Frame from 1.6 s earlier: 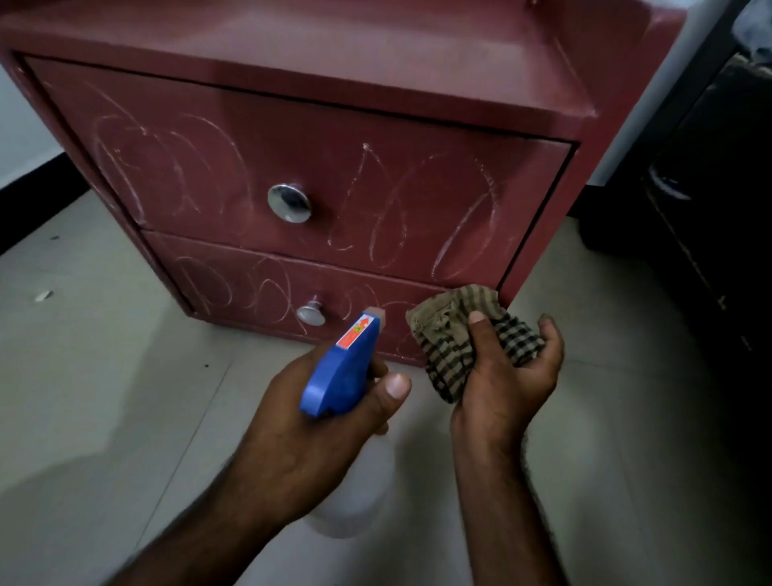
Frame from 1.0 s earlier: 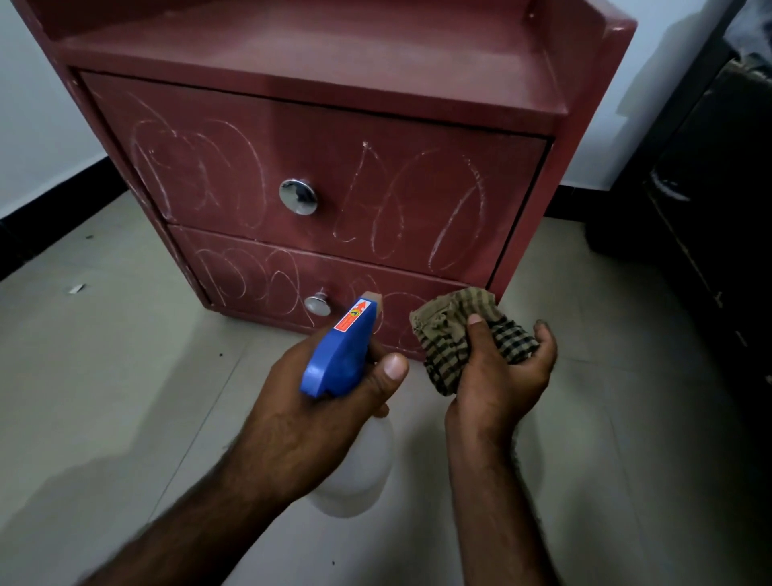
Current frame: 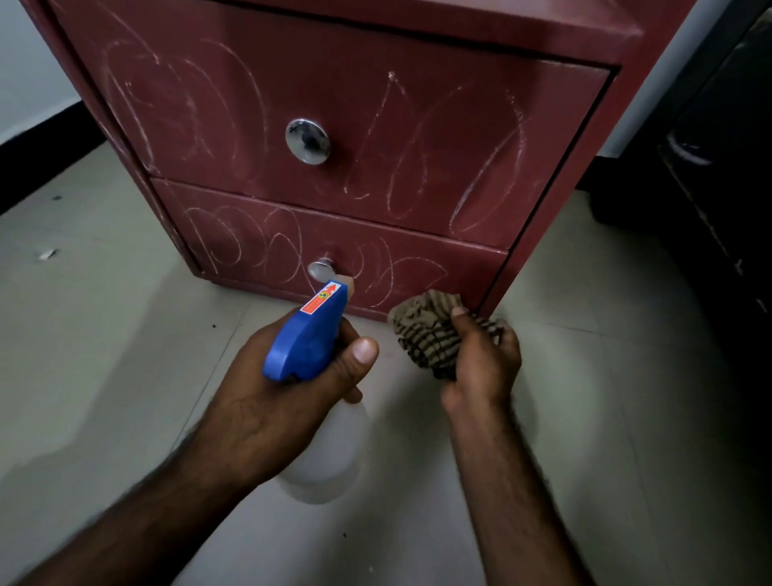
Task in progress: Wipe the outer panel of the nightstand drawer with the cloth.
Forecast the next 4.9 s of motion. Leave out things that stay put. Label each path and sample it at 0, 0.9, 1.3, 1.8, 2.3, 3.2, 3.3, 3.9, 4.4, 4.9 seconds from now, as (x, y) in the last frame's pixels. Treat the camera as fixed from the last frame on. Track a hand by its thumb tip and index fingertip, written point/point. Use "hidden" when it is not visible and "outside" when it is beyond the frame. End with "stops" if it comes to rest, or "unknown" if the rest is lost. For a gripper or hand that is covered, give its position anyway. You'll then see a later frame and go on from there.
spray bottle with blue nozzle: (317, 389) (310, 380) (308, 376) (307, 373) (311, 377) (304, 372) (303, 369) (301, 367) (295, 365) (292, 363)
checkered cloth: (437, 331) (407, 334) (404, 331) (412, 329) (432, 319) (433, 312) (431, 322) (433, 290) (421, 303) (416, 317)
left hand: (367, 336)/(358, 349) (357, 327)/(347, 339) (359, 321)/(345, 331) (362, 311)/(342, 325) (358, 321)/(349, 326) (356, 313)/(344, 317) (363, 302)/(341, 314) (343, 311)/(338, 313) (346, 307)/(333, 319) (347, 294)/(329, 313)
right hand: (450, 309)/(478, 312) (425, 338)/(416, 322) (423, 335)/(415, 320) (428, 338)/(424, 320) (447, 329)/(448, 310) (436, 316)/(456, 302) (433, 321)/(454, 306) (442, 293)/(480, 277) (426, 305)/(460, 289) (420, 310)/(449, 294)

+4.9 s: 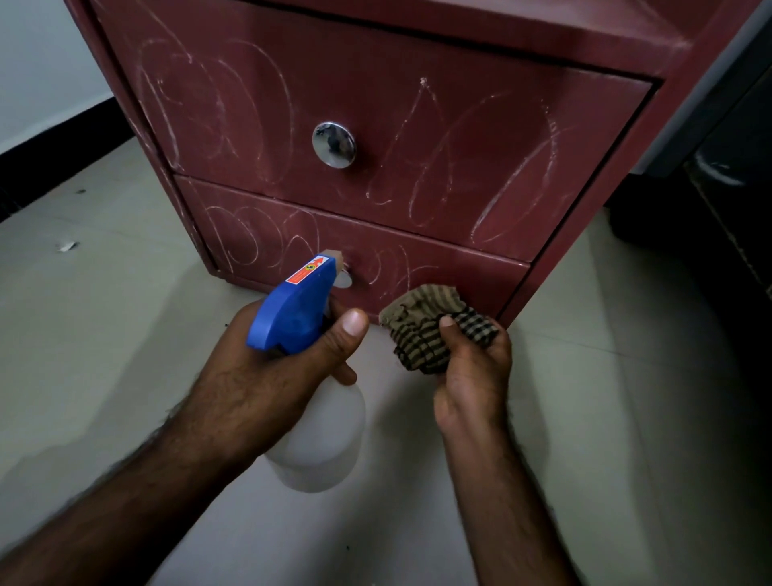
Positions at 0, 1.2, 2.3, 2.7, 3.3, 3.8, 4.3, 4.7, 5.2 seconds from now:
spray bottle with blue nozzle: (309, 369) (315, 374) (305, 390) (299, 376) (297, 367) (299, 366) (293, 365) (293, 364) (288, 398)
checkered cloth: (431, 326) (429, 314) (393, 377) (402, 341) (397, 334) (395, 332) (398, 329) (401, 320) (402, 320)
left hand: (369, 301)/(348, 319) (363, 313)/(354, 326) (357, 332)/(345, 350) (349, 315)/(340, 334) (342, 307)/(336, 321) (345, 308)/(338, 323) (342, 304)/(336, 318) (343, 305)/(334, 321) (354, 325)/(334, 356)
right hand: (435, 319)/(465, 305) (435, 302)/(460, 298) (401, 356)/(394, 342) (419, 331)/(416, 320) (392, 336)/(406, 316) (391, 336)/(405, 318) (397, 330)/(415, 313) (403, 326)/(420, 308) (410, 322)/(434, 304)

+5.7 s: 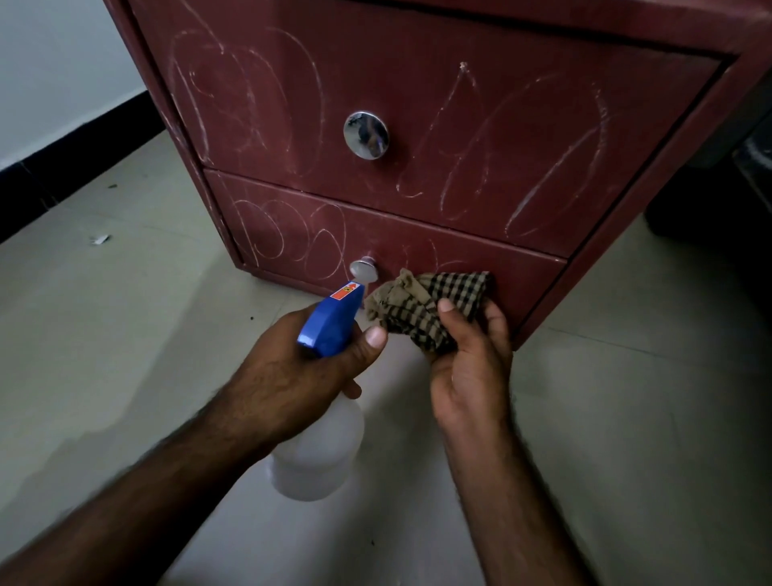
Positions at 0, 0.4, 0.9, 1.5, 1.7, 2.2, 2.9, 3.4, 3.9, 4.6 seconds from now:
spray bottle with blue nozzle: (322, 389) (320, 385) (320, 383) (318, 386) (319, 384) (310, 376) (314, 378) (312, 378) (314, 380) (309, 376)
checkered cloth: (426, 308) (427, 305) (441, 292) (439, 289) (429, 297) (427, 284) (421, 287) (414, 292) (416, 291) (411, 299)
left hand: (383, 321)/(365, 338) (381, 316)/(363, 335) (381, 312)/(362, 335) (379, 314)/(362, 336) (378, 309)/(361, 331) (369, 301)/(355, 325) (372, 306)/(357, 329) (374, 305)/(360, 326) (375, 308)/(360, 326) (368, 305)/(355, 327)
right hand: (439, 306)/(467, 287) (441, 304)/(466, 285) (450, 299)/(475, 277) (443, 297)/(464, 273) (432, 301)/(454, 279) (435, 289)/(460, 261) (419, 296)/(447, 265) (414, 303)/(447, 270) (414, 303)/(453, 267) (411, 312)/(451, 278)

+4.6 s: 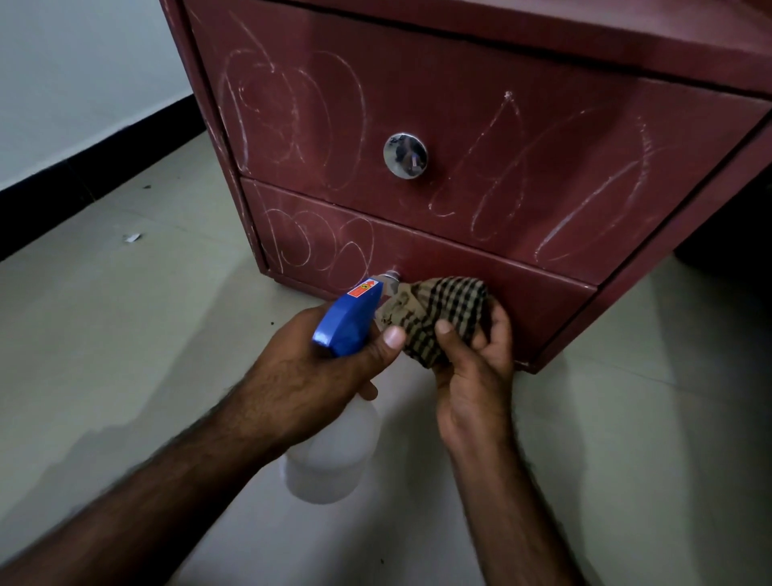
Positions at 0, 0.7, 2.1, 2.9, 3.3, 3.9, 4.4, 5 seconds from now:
spray bottle with blue nozzle: (338, 388) (340, 392) (333, 384) (350, 394) (384, 405) (404, 399) (409, 388) (409, 382)
checkered cloth: (434, 315) (422, 322) (453, 321) (523, 313) (545, 299) (571, 276) (570, 272) (545, 301)
left hand: (402, 322)/(383, 341) (404, 326)/(385, 346) (394, 317)/(376, 333) (410, 324)/(391, 346) (453, 337)/(424, 357) (477, 327)/(445, 347) (482, 314)/(449, 342) (490, 295)/(448, 326)
right hand: (434, 328)/(475, 296) (420, 336)/(454, 299) (466, 330)/(507, 304) (548, 313)/(590, 321) (581, 281)/(644, 299) (586, 279)/(676, 265) (575, 263)/(703, 246) (563, 279)/(660, 272)

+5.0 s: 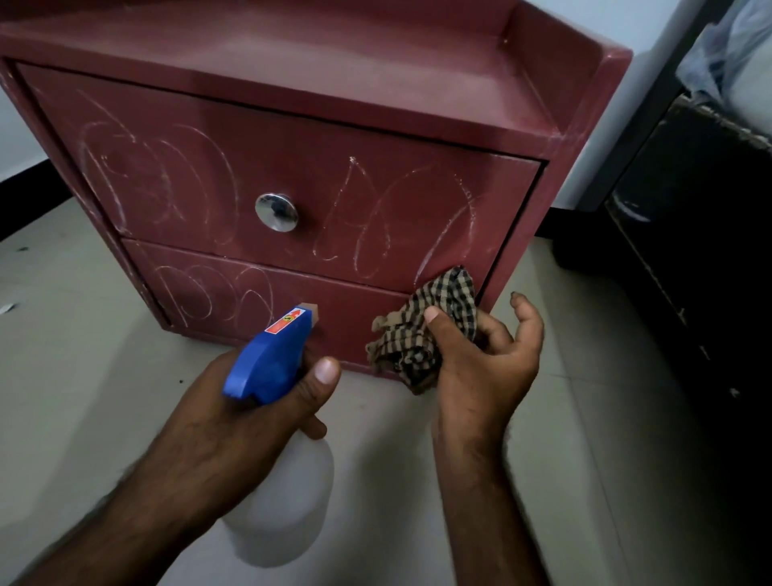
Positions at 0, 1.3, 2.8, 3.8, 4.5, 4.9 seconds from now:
spray bottle with blue nozzle: (277, 433) (281, 439) (278, 435) (275, 429) (264, 435) (249, 443)
checkered cloth: (425, 327) (420, 338) (454, 322) (467, 295) (437, 311) (391, 355)
left hand: (339, 341)/(322, 369) (337, 363)/(324, 375) (328, 357)/(319, 377) (326, 354)/(316, 375) (320, 348)/(308, 373) (308, 345)/(311, 357)
right hand: (434, 306)/(509, 291) (426, 314)/(489, 296) (477, 278)/(543, 272) (494, 250)/(561, 250) (449, 302)/(469, 283) (398, 346)/(436, 325)

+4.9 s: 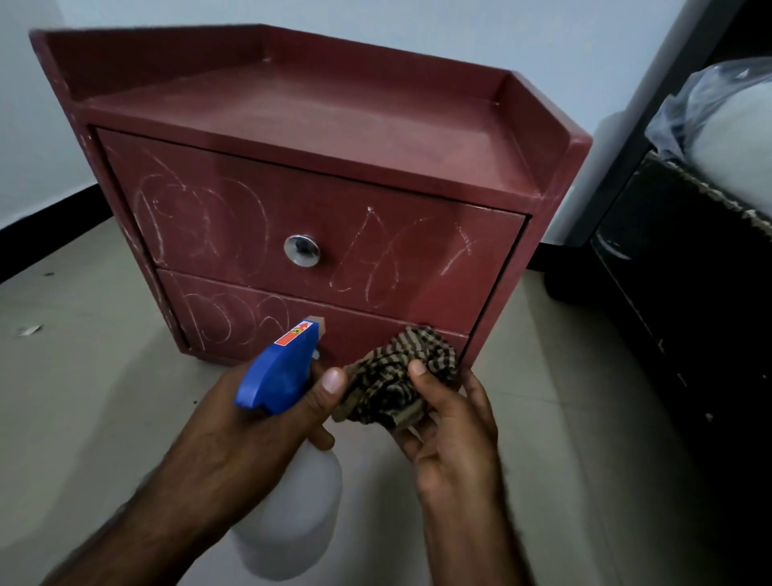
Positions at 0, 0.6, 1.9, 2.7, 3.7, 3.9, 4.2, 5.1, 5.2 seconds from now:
spray bottle with blue nozzle: (286, 446) (299, 431) (296, 422) (299, 417) (259, 461) (239, 489) (252, 517) (356, 442) (356, 445)
checkered cloth: (398, 377) (427, 319) (451, 310) (449, 306) (473, 291) (475, 295) (483, 288) (487, 274) (485, 274)
left hand: (337, 363)/(335, 375) (347, 355)/(339, 341) (348, 366)/(337, 363) (347, 348)/(343, 350) (321, 370)/(320, 379) (314, 383)/(313, 382) (338, 389)/(327, 401) (465, 307)/(397, 328) (467, 307)/(391, 332)
right hand: (405, 368)/(438, 350) (441, 291)/(514, 278) (448, 302)/(525, 272) (442, 302)/(509, 270) (472, 285)/(544, 264) (481, 274)/(558, 254) (482, 273)/(555, 249) (491, 259)/(555, 227) (495, 258)/(556, 225)

